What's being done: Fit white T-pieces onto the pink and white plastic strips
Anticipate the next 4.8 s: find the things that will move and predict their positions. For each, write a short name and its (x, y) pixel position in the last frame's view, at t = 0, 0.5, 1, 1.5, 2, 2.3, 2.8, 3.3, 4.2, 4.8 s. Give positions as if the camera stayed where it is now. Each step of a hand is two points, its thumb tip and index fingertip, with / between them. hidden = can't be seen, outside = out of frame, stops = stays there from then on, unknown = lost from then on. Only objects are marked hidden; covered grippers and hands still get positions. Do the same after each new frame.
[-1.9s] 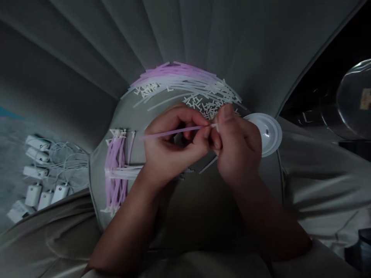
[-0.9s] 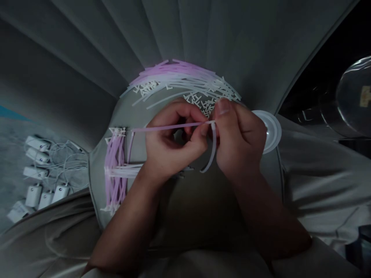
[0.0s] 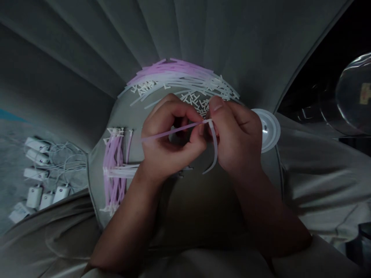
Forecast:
pink plastic strip: (172, 132) (170, 133) (171, 134) (171, 132) (171, 132) (171, 132) (168, 125) (163, 134) (176, 144) (179, 143)
white strip with T-piece: (216, 148) (214, 148) (215, 148) (215, 148) (216, 148) (215, 148) (217, 147) (205, 152) (199, 152) (208, 153)
left hand: (211, 124)/(203, 126) (210, 123)/(200, 124) (209, 123)/(204, 125) (208, 123)/(199, 124) (211, 123)/(203, 124) (208, 121)/(204, 125) (196, 116)/(194, 127) (191, 112)/(191, 135) (195, 117)/(189, 137) (202, 120)/(193, 136)
right hand: (205, 95)/(220, 133) (199, 94)/(220, 134) (201, 94)/(218, 134) (202, 94)/(217, 132) (197, 96)/(216, 132) (200, 99)/(215, 134) (203, 90)/(216, 134) (190, 104)/(204, 137) (197, 110)/(205, 138) (192, 98)/(215, 135)

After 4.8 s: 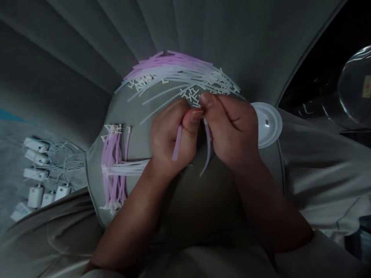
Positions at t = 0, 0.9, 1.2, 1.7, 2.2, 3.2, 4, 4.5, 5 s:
pink plastic strip: (179, 137) (173, 125) (174, 126) (176, 135) (175, 134) (175, 135) (176, 130) (160, 111) (165, 75)
white strip with T-piece: (209, 147) (219, 142) (217, 142) (222, 144) (220, 143) (221, 144) (219, 141) (191, 138) (176, 158)
left hand: (202, 112)/(193, 130) (218, 111)/(201, 118) (216, 112)/(201, 120) (211, 115)/(210, 123) (206, 116)/(204, 121) (205, 118)/(205, 122) (210, 112)/(208, 116) (195, 94)/(190, 90) (174, 80)/(179, 108)
right hand: (191, 88)/(216, 129) (209, 83)/(224, 126) (207, 83)/(221, 125) (208, 83)/(223, 127) (205, 85)/(218, 127) (203, 89)/(220, 128) (210, 83)/(225, 125) (189, 84)/(204, 126) (182, 87)/(189, 123)

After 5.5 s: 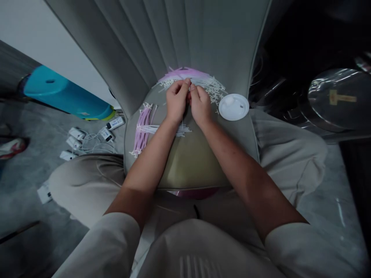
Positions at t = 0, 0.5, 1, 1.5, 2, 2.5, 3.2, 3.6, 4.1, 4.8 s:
pink plastic strip: hidden hidden hidden hidden hidden hidden (149, 122) (146, 130) (163, 131) (174, 122)
white strip with T-piece: hidden hidden hidden hidden hidden (179, 117) (163, 144) (166, 148) (165, 150) (187, 145)
left hand: (192, 75)/(190, 89) (189, 78)/(188, 92) (189, 81)/(185, 95) (191, 83)/(186, 95) (191, 85)/(187, 95) (177, 79)/(175, 89) (139, 112)/(145, 112) (137, 120)/(147, 117) (148, 120)/(165, 117) (149, 117)/(160, 118)
right hand: (192, 81)/(187, 95) (188, 90)/(185, 98) (189, 92)/(184, 98) (189, 93)/(185, 99) (190, 93)/(184, 100) (187, 95)/(185, 102) (191, 96)/(188, 102) (190, 98)/(189, 102) (173, 138)/(177, 137) (190, 121)/(189, 128)

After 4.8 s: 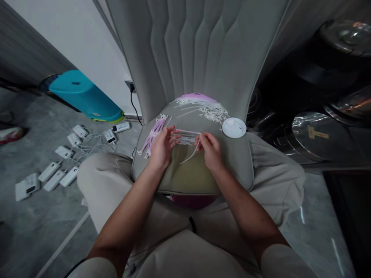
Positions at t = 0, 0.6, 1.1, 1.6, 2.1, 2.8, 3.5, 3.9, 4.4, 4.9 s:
pink plastic strip: (187, 132) (202, 136) (205, 143) (199, 146) (190, 170) (190, 161) (190, 155) (192, 155) (189, 157) (190, 160)
white strip with T-piece: (194, 152) (192, 155) (189, 151) (181, 158) (187, 156) (184, 173) (186, 156) (185, 158) (187, 158) (188, 160)
left hand: (167, 125)/(174, 127) (193, 145)/(194, 144) (188, 142)/(189, 145) (185, 144)/(185, 147) (190, 151)/(187, 155) (189, 155)/(186, 160) (188, 148)/(185, 153) (188, 150)/(187, 150) (188, 151)/(183, 158) (190, 153)/(183, 162)
right hand: (200, 133)/(197, 139) (190, 145)/(193, 144) (195, 143)/(194, 139) (202, 149)/(196, 141) (187, 156)/(188, 168) (188, 159)/(191, 174) (190, 157)/(190, 166) (193, 156)/(193, 168) (189, 159)/(190, 170) (188, 162)/(195, 173)

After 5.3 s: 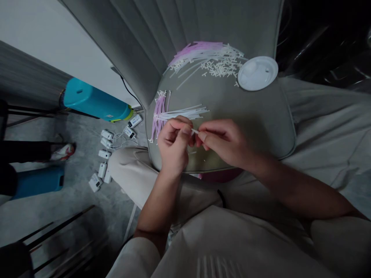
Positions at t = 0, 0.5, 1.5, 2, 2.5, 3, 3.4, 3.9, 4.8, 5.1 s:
pink plastic strip: (197, 133) (190, 121) (253, 119) (267, 92) (252, 98) (244, 104) (239, 106) (238, 104) (235, 107) (245, 104)
white strip with T-piece: (192, 133) (177, 136) (214, 139) (231, 126) (226, 128) (223, 129) (221, 131) stops
pink plastic strip: hidden hidden hidden hidden hidden (207, 47) (203, 65) (212, 119) hidden hidden
left hand: (191, 122)/(187, 134) (173, 111)/(175, 116) (214, 113)/(215, 119) (187, 57)/(189, 55) (201, 55)/(198, 49) (202, 57)/(198, 52) (196, 74)/(200, 74) (208, 123)/(211, 123) (208, 119)/(212, 120) (209, 114)/(214, 112)
right hand: (196, 135)/(201, 149) (216, 103)/(219, 119) (209, 106)/(217, 123) (244, 78)/(243, 101) (233, 87)/(234, 108) (224, 95)/(231, 112) (220, 98)/(229, 113) (218, 98)/(226, 114) (215, 97)/(227, 112) (221, 95)/(229, 111)

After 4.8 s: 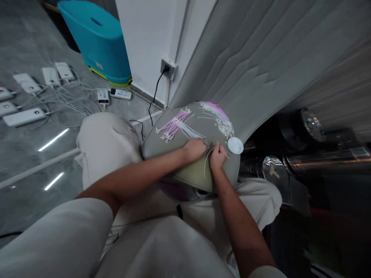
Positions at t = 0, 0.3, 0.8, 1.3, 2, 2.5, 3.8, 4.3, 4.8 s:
left hand: (204, 148)/(203, 149) (206, 146)/(207, 146) (210, 146)/(209, 146) (214, 143)/(215, 144) (213, 144)/(213, 146) stops

